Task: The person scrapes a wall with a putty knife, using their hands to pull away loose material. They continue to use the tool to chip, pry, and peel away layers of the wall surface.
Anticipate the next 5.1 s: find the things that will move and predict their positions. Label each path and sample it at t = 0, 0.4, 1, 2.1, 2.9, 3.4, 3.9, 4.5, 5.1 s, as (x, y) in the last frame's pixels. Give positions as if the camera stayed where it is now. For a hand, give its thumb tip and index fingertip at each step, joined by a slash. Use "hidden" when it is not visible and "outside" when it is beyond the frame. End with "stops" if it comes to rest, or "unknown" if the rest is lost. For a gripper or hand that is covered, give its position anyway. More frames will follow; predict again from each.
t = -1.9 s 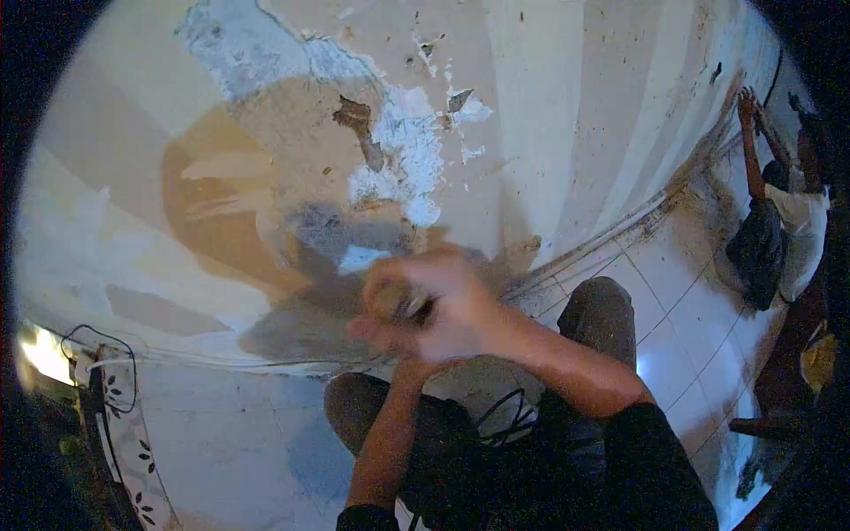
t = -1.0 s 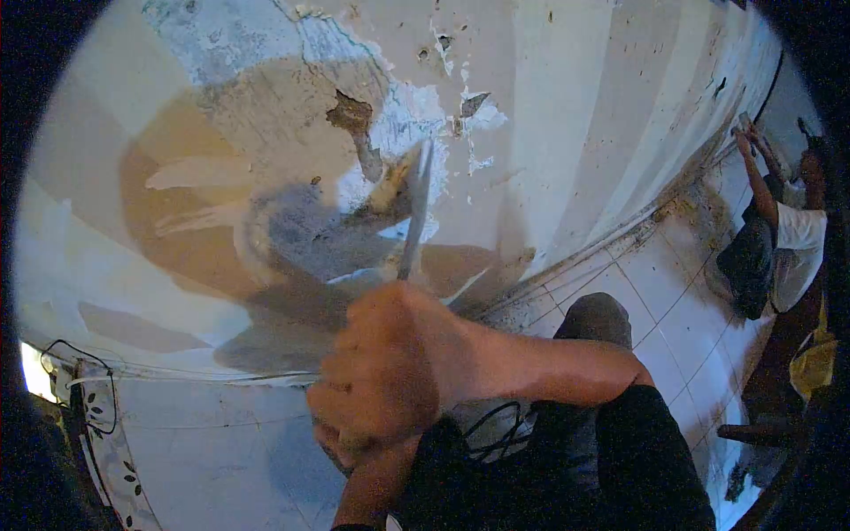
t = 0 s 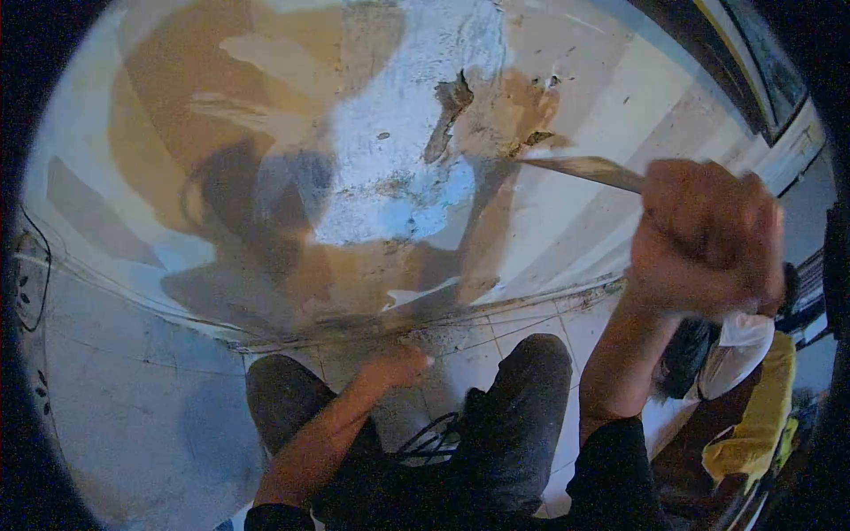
wide metal putty knife with wooden handle: (616, 177) (597, 155) (606, 152) (594, 154) (558, 164) (557, 167) (549, 168) (549, 168) (574, 162)
right hand: (775, 216)/(722, 245) (754, 171)/(701, 201) (749, 146)/(714, 208) (721, 155)/(675, 189) (654, 132)/(626, 187) (673, 150)/(648, 207) (604, 133)/(614, 198) (632, 139)/(624, 198) (641, 122)/(616, 172)

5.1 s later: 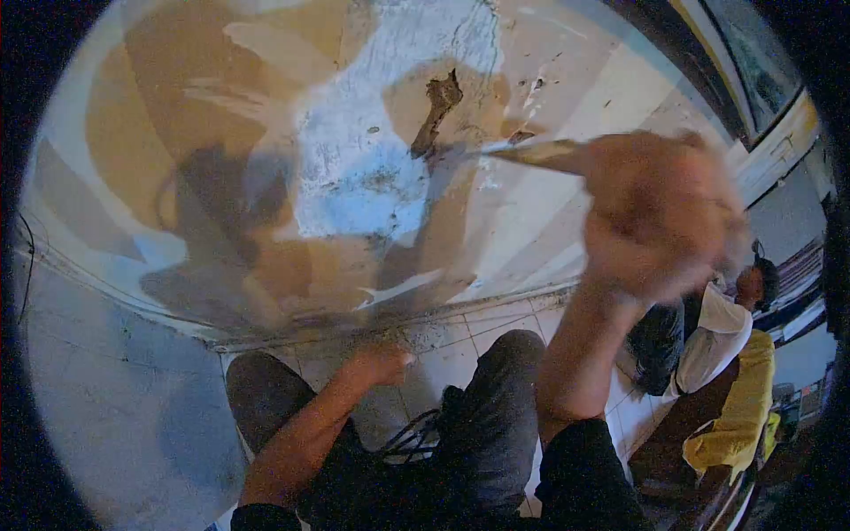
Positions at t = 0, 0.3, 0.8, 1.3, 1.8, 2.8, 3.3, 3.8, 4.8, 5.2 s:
wide metal putty knife with wooden handle: (564, 157) (524, 184) (563, 168) (588, 189) (581, 183) (595, 184) (579, 182) (572, 181) (463, 321) (447, 279)
left hand: (398, 376)/(402, 364) (400, 375)/(402, 361) (399, 377)/(400, 368) (400, 379)/(400, 367) (400, 377)/(399, 367) (398, 379)/(399, 368) (402, 378)/(400, 369) (398, 376)/(398, 369) (371, 345)/(371, 326) (443, 346)/(444, 319)
right hand: (632, 120)/(603, 168) (581, 166)/(583, 215) (620, 155)/(608, 209) (686, 224)/(638, 228) (650, 185)/(615, 209) (649, 186)/(625, 190) (651, 193)/(619, 222) (613, 159)/(609, 208) (482, 301)/(479, 308) (490, 332)/(479, 303)

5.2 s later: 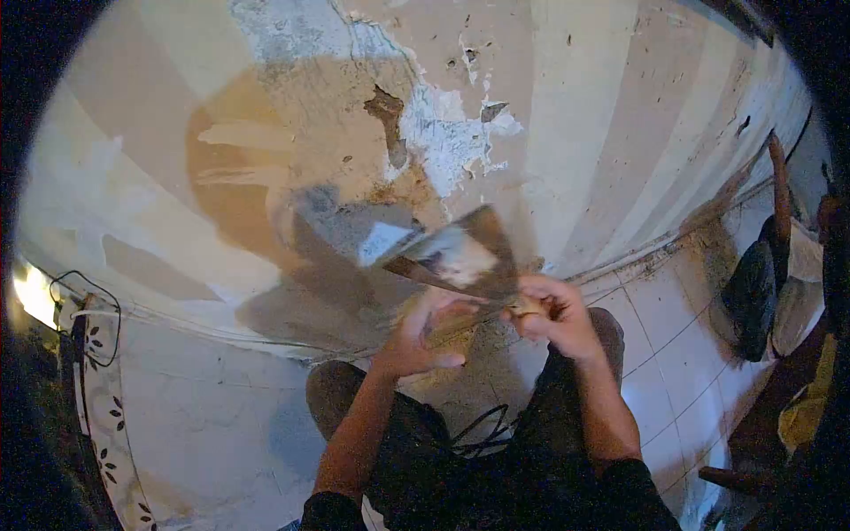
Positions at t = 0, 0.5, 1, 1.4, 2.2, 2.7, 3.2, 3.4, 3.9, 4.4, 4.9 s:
wide metal putty knife with wooden handle: (473, 269) (445, 217) (448, 204) (438, 200) (449, 204) (443, 201) (432, 191) (432, 180) (429, 196) (427, 177) (421, 145)
left hand: (468, 336)/(478, 309) (424, 213)/(445, 224) (427, 204)/(436, 214) (410, 197)/(430, 207) (429, 201)/(446, 197) (422, 200)/(432, 192) (411, 190)/(423, 185) (407, 181)/(421, 176) (415, 200)/(431, 195) (418, 192)/(436, 190) (410, 156)/(428, 157)
right hand: (523, 316)/(512, 288) (487, 283)/(491, 264) (481, 269)/(486, 256) (476, 271)/(481, 255) (492, 285)/(498, 277) (481, 283)/(490, 274) (475, 281)/(483, 270) (473, 269)/(482, 256) (481, 277)/(488, 267) (473, 270)/(479, 260) (480, 238)/(483, 231)

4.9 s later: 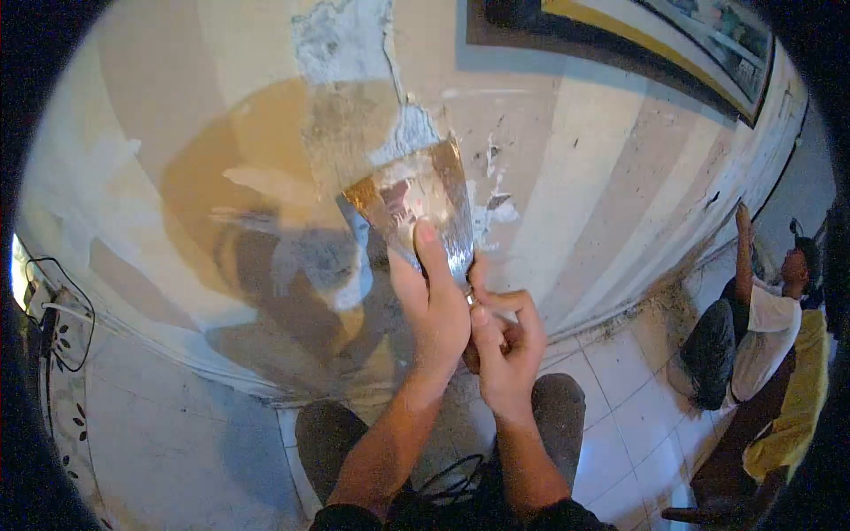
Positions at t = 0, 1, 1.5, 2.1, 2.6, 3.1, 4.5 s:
wide metal putty knife with wooden handle: (434, 226) (429, 250) (419, 235) (408, 237) (418, 218) (404, 217) (407, 201)
left hand: (427, 238)/(438, 237) (423, 244)/(445, 248) (413, 234)/(432, 249) (401, 232)/(419, 235) (407, 211)/(432, 231) (393, 218)/(410, 229) (400, 185)/(416, 197)
right hand: (475, 315)/(478, 309) (473, 328)/(472, 321) (458, 325)/(458, 319) (438, 332)/(438, 326) (456, 316)/(456, 309) (445, 317)/(443, 314) (449, 305)/(449, 304)

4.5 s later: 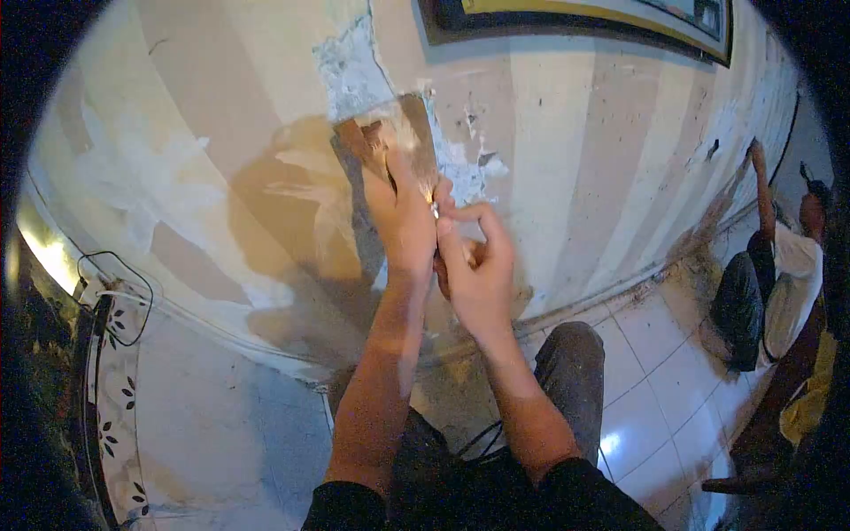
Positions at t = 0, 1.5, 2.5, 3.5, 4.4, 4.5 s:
wide metal putty knife with wooden handle: (405, 155) (417, 158) (417, 291) (433, 204) (432, 191) (431, 204)
left hand: (398, 145)/(412, 154) (410, 153)/(418, 158) (406, 292)/(424, 285) (409, 179)/(465, 176) (405, 165)/(461, 165) (408, 176)/(463, 178)
right hand: (445, 227)/(446, 229) (460, 225)/(462, 225) (446, 341)/(454, 314) (452, 287)/(456, 267) (447, 273)/(450, 254) (450, 280)/(454, 264)

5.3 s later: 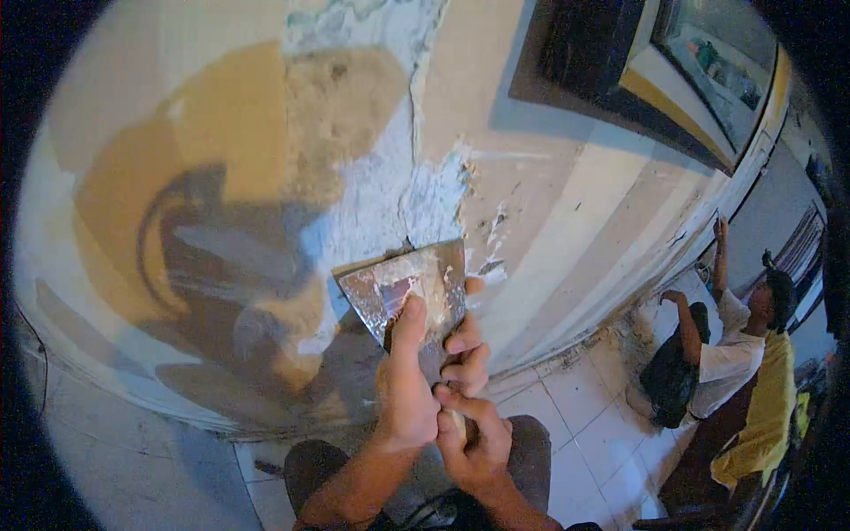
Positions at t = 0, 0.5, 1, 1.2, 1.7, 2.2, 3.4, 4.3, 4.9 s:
wide metal putty knife with wooden handle: (422, 319) (431, 297) (433, 297) (436, 296) (427, 280) (426, 293) (409, 279) (452, 296) (403, 439)
left hand: (406, 287)/(473, 284) (414, 272)/(485, 268) (421, 273)/(489, 266) (424, 272)/(494, 269) (418, 238)/(494, 247) (418, 263)/(475, 275) (393, 229)/(474, 226) (458, 280)/(503, 279) (328, 427)/(356, 412)
right hand: (435, 413)/(442, 387) (450, 406)/(460, 382) (453, 410)/(458, 383) (463, 406)/(468, 384) (448, 403)/(455, 370) (447, 407)/(451, 375) (436, 412)/(438, 370) (472, 387)/(472, 365) (458, 464)/(445, 448)

